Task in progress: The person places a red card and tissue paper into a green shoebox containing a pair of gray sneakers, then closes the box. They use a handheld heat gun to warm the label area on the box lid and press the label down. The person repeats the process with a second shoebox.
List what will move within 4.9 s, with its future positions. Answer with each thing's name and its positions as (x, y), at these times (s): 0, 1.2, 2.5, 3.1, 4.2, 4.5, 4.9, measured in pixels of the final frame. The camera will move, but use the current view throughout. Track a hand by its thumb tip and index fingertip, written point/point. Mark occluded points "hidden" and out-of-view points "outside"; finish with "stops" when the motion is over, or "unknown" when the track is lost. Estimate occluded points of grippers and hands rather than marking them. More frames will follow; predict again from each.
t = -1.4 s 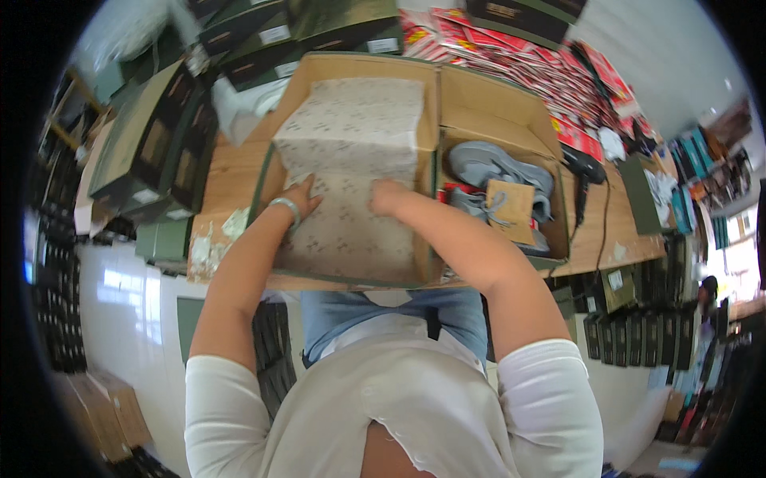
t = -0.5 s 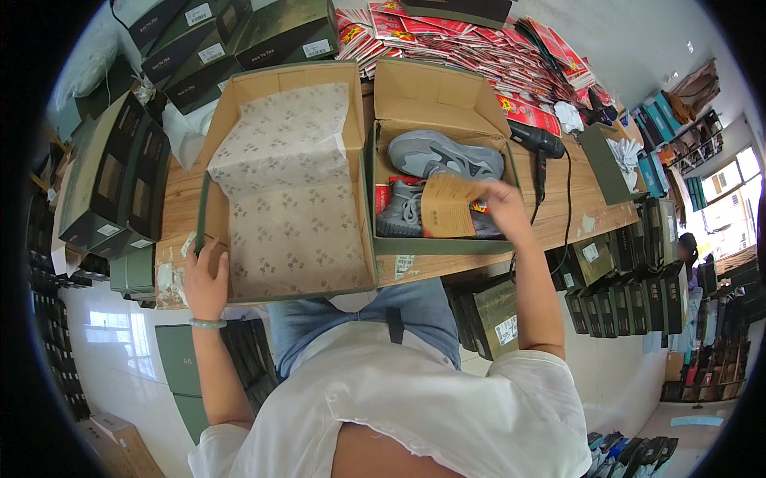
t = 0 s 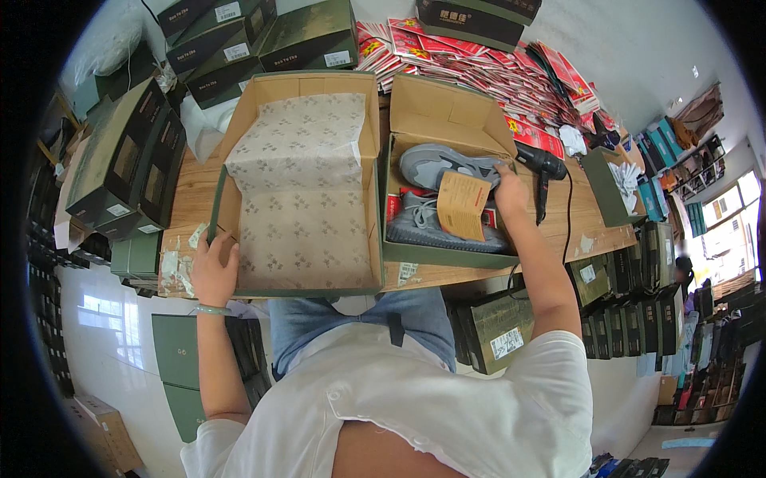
gray sneaker: (452, 166) (303, 192) (305, 200) (303, 209) stops
gray sneaker: (440, 227) (440, 227) (440, 227) (439, 225) (540, 183) (508, 167) (299, 225)
brown paper shoe tag: (462, 206) (462, 206) (462, 206) (462, 206) (400, 265) (384, 254) (272, 262)
left hand: (234, 248)/(226, 233) (283, 284)/(280, 262) (287, 250)/(289, 243) (274, 249)/(284, 244) (396, 297)/(396, 188) (386, 284)/(382, 238) (264, 243)/(265, 226)
right hand: (503, 185)/(496, 165) (346, 185)/(342, 165) (341, 226)/(335, 188) (470, 250)/(474, 210) (526, 277)/(484, 210) (505, 247)/(468, 197) (352, 257)/(358, 204)

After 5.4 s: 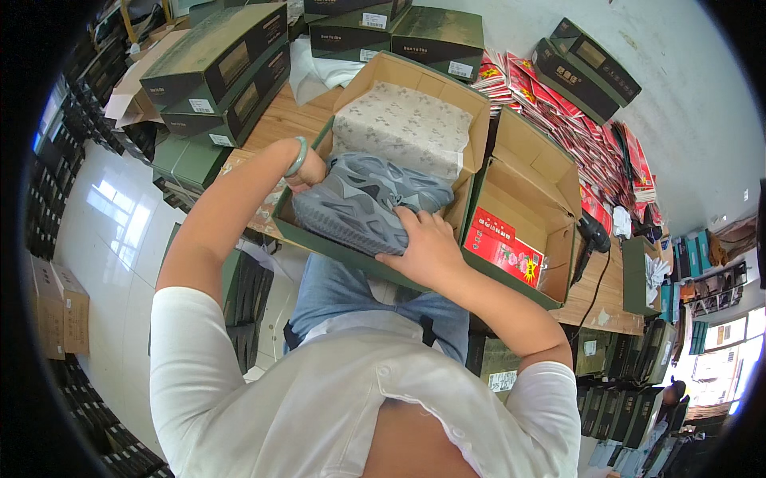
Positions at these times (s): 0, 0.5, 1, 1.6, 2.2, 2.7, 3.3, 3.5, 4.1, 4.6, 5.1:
gray sneaker: (349, 217) (345, 220) (382, 237) (374, 234) stops
small red and white card: (493, 225) (493, 225) (493, 225) (518, 192) (411, 167) (411, 169) (396, 151) (398, 139) hidden hidden hidden
left hand: (306, 189)/(303, 193) (320, 181)/(316, 178) (374, 217)/(384, 188) (371, 220)/(383, 192) (372, 220)/(384, 191) (393, 153)/(379, 135) (374, 139)/(373, 132) (373, 136)/(372, 130) (357, 142)/(366, 139) (359, 134)/(365, 137) (360, 141)/(367, 146)
right hand: (382, 259)/(400, 212) (356, 253)/(366, 210) (499, 212)/(501, 202) (523, 205)/(526, 202) (448, 157)/(451, 147) (448, 171)/(453, 157) (464, 179)/(466, 165) (457, 178)/(460, 167) (453, 177)/(457, 162) (465, 172)/(473, 163) (498, 267)/(509, 235)

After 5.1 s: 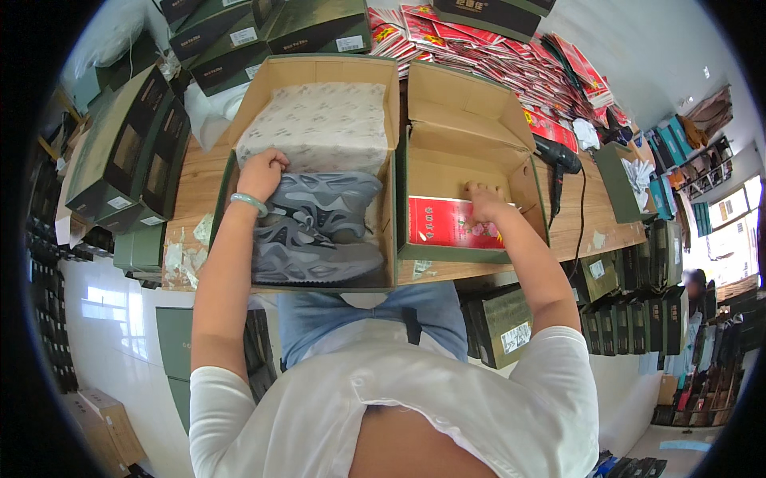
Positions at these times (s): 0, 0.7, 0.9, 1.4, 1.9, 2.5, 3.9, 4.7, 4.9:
patterned tissue paper: (316, 129) (316, 129) (316, 129) (316, 129) (308, 123) (310, 125) (308, 214) (314, 219) (319, 219)
flat red packet: (456, 223) (267, 126) (296, 152) (304, 167) (327, 164) (327, 164) hidden hidden hidden
left hand: (273, 163)/(283, 163) (244, 147)/(249, 143) (203, 153)/(197, 148) (237, 142)/(235, 135) (260, 148)/(260, 134) (259, 148)/(250, 130) (247, 180)/(234, 163) (251, 168)/(256, 155) (246, 178)/(241, 168)
right hand: (466, 230)/(467, 193) (341, 136)/(342, 124) (329, 147)/(333, 144) (334, 167)/(333, 167) (361, 115)/(372, 105) (361, 129)/(384, 109) (392, 251)/(382, 249) (390, 281)/(385, 283) (391, 281)/(385, 284)

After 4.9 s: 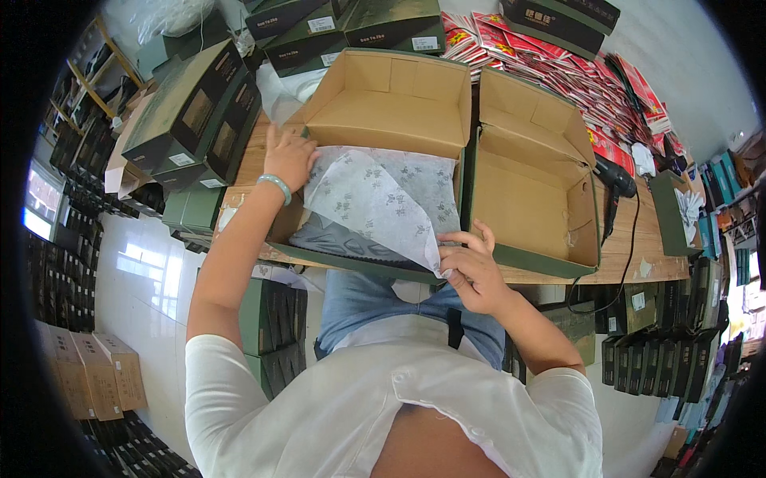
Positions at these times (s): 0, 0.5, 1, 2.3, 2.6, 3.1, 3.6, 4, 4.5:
green shoebox: (373, 173) (373, 173) (373, 173) (373, 173) (376, 166) (377, 152) (371, 196) (396, 188) (374, 151)
patterned tissue paper: (385, 201) (373, 203) (364, 212) (368, 202) (368, 202) (368, 202) hidden hidden hidden
left hand: (315, 155)/(310, 145) (294, 237)/(306, 212) (269, 249)/(292, 238) (301, 260)/(287, 251) (282, 237)/(270, 224) (278, 237)/(276, 228) (206, 233)/(231, 209) (260, 230)/(258, 211) (224, 212)/(242, 196)
right hand: (447, 270)/(441, 271) (443, 264)/(436, 262) (457, 275)/(440, 262) (397, 258)/(420, 262) (461, 121)/(473, 127) (464, 128)/(464, 118) (455, 230)/(458, 192) (432, 258)/(426, 240) (291, 232)/(294, 167)

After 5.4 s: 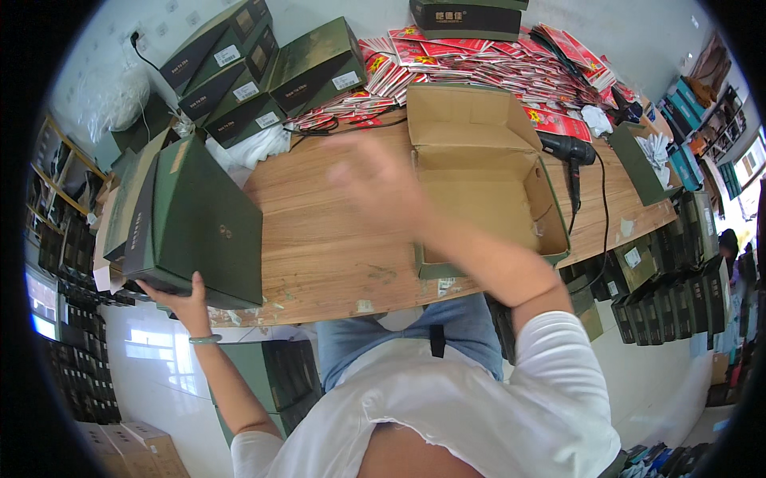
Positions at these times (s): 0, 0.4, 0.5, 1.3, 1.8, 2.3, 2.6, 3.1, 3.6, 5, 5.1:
green shoebox with shipping label: (481, 185) (473, 187) (463, 191) (411, 204) (407, 232) (340, 162) (323, 165) (347, 203) (344, 213) (360, 232) (359, 231)
black hair dryer: (569, 151) (569, 151) (569, 151) (569, 151) (569, 151) (569, 151) (569, 151) (566, 154) (511, 211) (512, 222) (512, 222)
left hand: (196, 272)/(140, 279) (299, 284)/(261, 268) (348, 280)/(327, 255) (288, 264)/(291, 244) (318, 262)/(315, 248) (297, 261)/(219, 200) (291, 249)/(256, 185) (311, 286)/(282, 233) (311, 294)/(282, 243) (334, 309)/(318, 269) (333, 309)/(317, 269)
right hand: (339, 170)/(334, 142) (529, 145)/(541, 149) (518, 148)/(526, 158) (503, 190)/(505, 163) (490, 258)/(488, 240) (388, 259)/(368, 187) (437, 163)/(444, 131) (558, 194)/(569, 193) (516, 269)/(533, 256) (432, 223)/(426, 219) (432, 222)/(424, 218)

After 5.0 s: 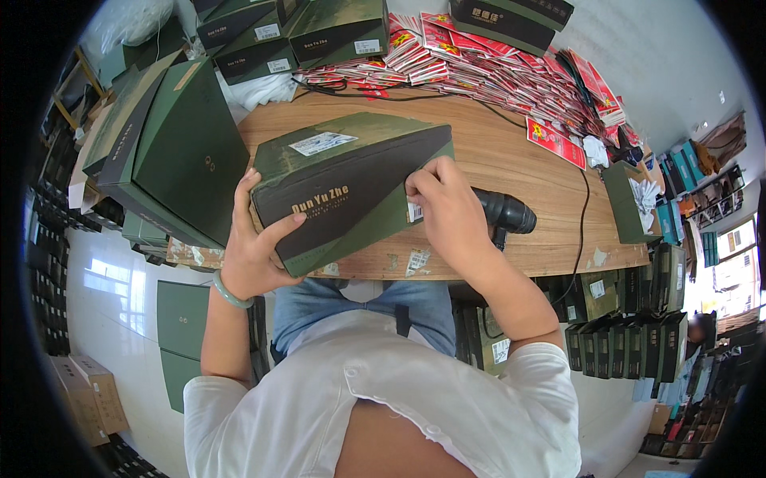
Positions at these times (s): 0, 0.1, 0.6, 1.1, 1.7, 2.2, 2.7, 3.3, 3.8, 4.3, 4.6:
green shoebox with shipping label: (347, 191) (346, 191) (343, 185) (346, 186) (342, 184) (344, 183) (345, 182) (347, 181) stops
black hair dryer: (504, 214) (504, 214) (504, 214) (504, 210) (584, 266) (566, 276) (560, 281) (542, 282) (562, 277) (560, 227) (553, 197)
left hand: (304, 264)/(300, 217) (303, 264)/(299, 217) (294, 259)/(282, 207) (295, 255)/(285, 206) (293, 254)/(285, 211) (295, 258)/(290, 210) (293, 253)/(288, 205) (294, 250)/(289, 205) (297, 250)/(290, 205) (310, 258)/(298, 214) (309, 259)/(299, 217)
right hand: (422, 198)/(417, 192) (422, 197)/(416, 191) (482, 229)/(511, 225) (484, 245)/(483, 246) (521, 314)/(516, 287) (491, 319)/(499, 289) (489, 321)/(502, 295) (481, 328)/(497, 302) (484, 324)/(500, 298) (489, 316)/(502, 294) (499, 310)/(506, 293)

